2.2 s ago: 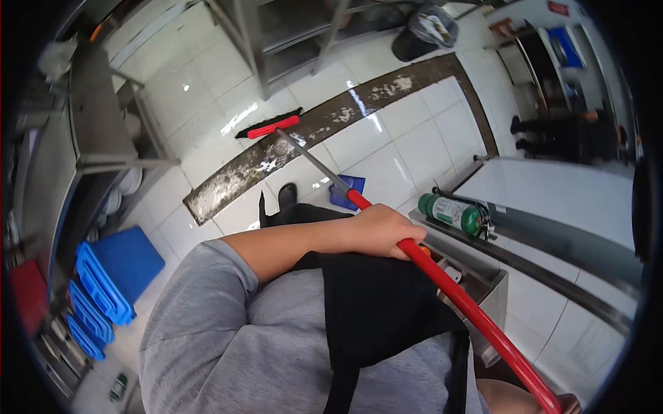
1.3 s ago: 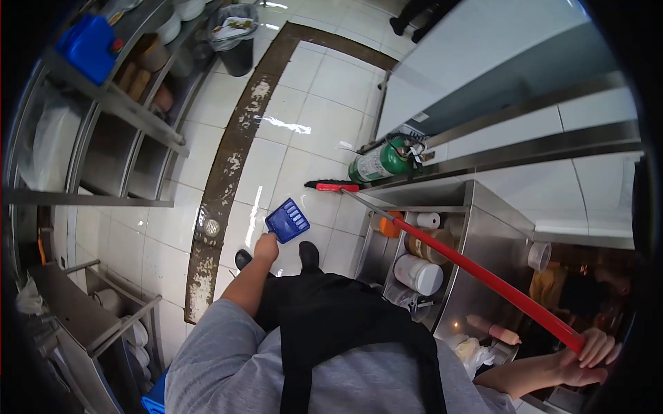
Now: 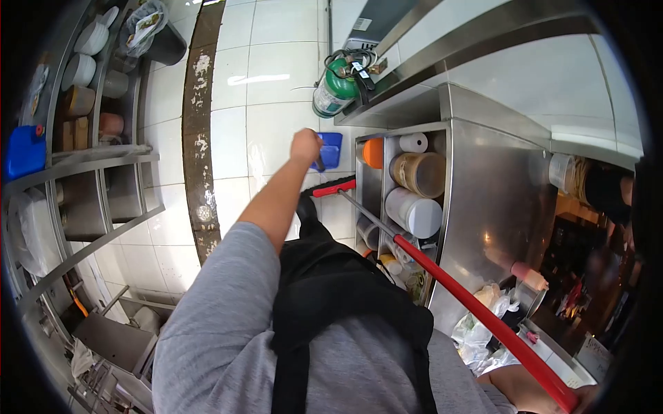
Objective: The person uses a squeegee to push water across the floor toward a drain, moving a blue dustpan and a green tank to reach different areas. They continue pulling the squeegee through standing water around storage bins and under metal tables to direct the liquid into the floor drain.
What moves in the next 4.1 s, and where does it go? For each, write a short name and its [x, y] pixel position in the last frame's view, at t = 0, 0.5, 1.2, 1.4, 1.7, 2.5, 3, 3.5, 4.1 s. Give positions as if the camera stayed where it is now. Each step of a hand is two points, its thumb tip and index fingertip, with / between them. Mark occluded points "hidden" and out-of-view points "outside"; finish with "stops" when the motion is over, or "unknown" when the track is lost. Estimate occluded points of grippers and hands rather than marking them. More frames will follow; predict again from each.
red long-handled squeegee broom: [404, 244] [337, 243] [218, 235] [184, 225] [237, 237] [241, 141] [237, 354] [312, 409] outside

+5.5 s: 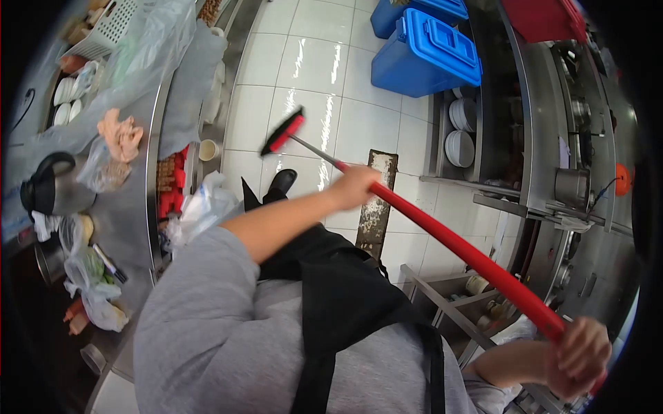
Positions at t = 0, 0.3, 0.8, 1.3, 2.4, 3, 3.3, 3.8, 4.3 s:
red long-handled squeegee broom: [377, 188] [395, 267] [371, 278] [411, 250] outside outside outside hidden outside
left hand: [381, 188]/[372, 186] [428, 272]/[413, 268] [375, 259]/[361, 258] [408, 227]/[387, 224] outside outside outside outside outside

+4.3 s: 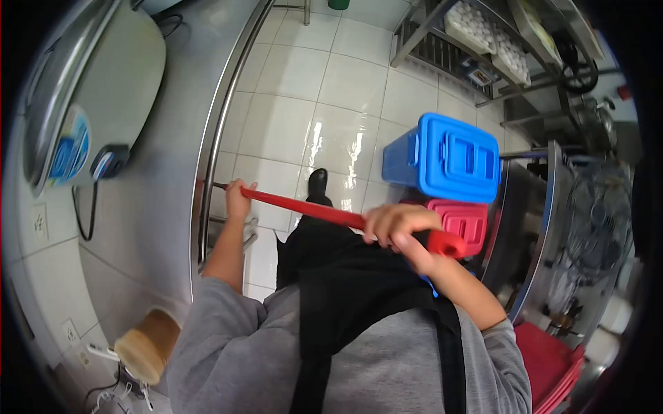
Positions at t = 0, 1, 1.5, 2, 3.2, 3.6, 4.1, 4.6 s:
red long-handled squeegee broom: [254, 195] [356, 7] [474, 19] [440, 0] outside outside outside outside
left hand: [254, 181]/[245, 189] [345, 44]/[339, 43] [479, 57]/[469, 55] [438, 19]/[437, 19] outside [422, 9]/[422, 7] [423, 11]/[417, 7] [489, 32]/[479, 27]
right hand: [393, 233]/[402, 246] [527, 25]/[525, 35] unknown

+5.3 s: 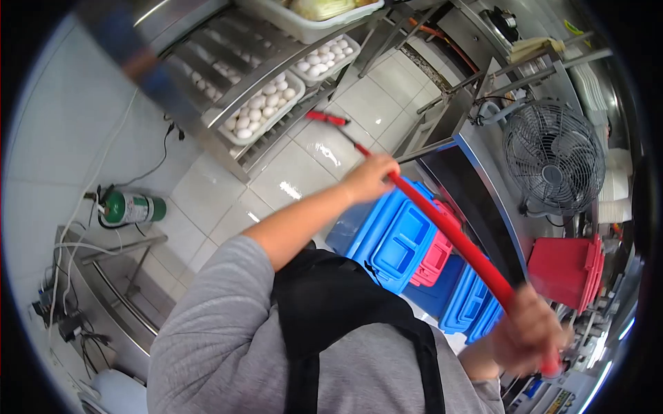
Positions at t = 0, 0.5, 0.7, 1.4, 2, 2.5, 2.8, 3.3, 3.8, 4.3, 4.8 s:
red long-handled squeegee broom: [396, 178] [415, 139] [436, 233] [438, 109] [427, 84] [432, 102] [442, 94] [393, 185] [276, 391] outside [435, 406]
left hand: [395, 182]/[394, 172] [403, 162]/[393, 156] [402, 267]/[401, 257] [412, 133]/[405, 125] [406, 105]/[396, 101] [426, 117]/[426, 112] [426, 120]/[424, 111] [372, 186]/[371, 181] [263, 376]/[265, 366] [340, 395]/[344, 392] [406, 399]/[412, 387]
right hand: [550, 357]/[535, 342] [543, 262]/[524, 274] unknown

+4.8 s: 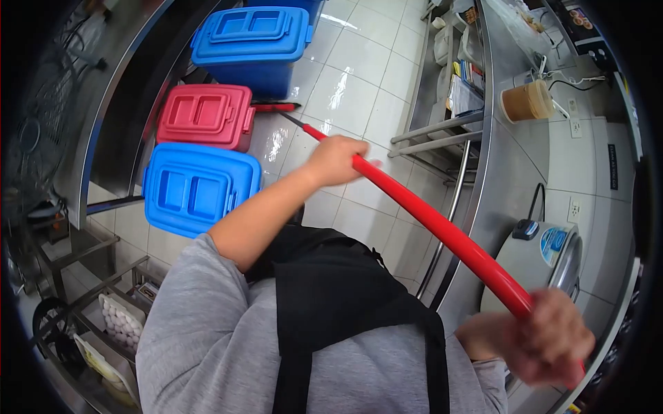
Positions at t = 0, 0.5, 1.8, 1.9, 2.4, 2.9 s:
red long-handled squeegee broom: [360, 165] [405, 74] outside outside outside outside
left hand: [378, 164]/[351, 158] [393, 111]/[377, 109] [423, 25]/[416, 22] [413, 12]/[405, 12] outside outside
right hand: [570, 373]/[547, 360] [609, 149]/[598, 151] unknown

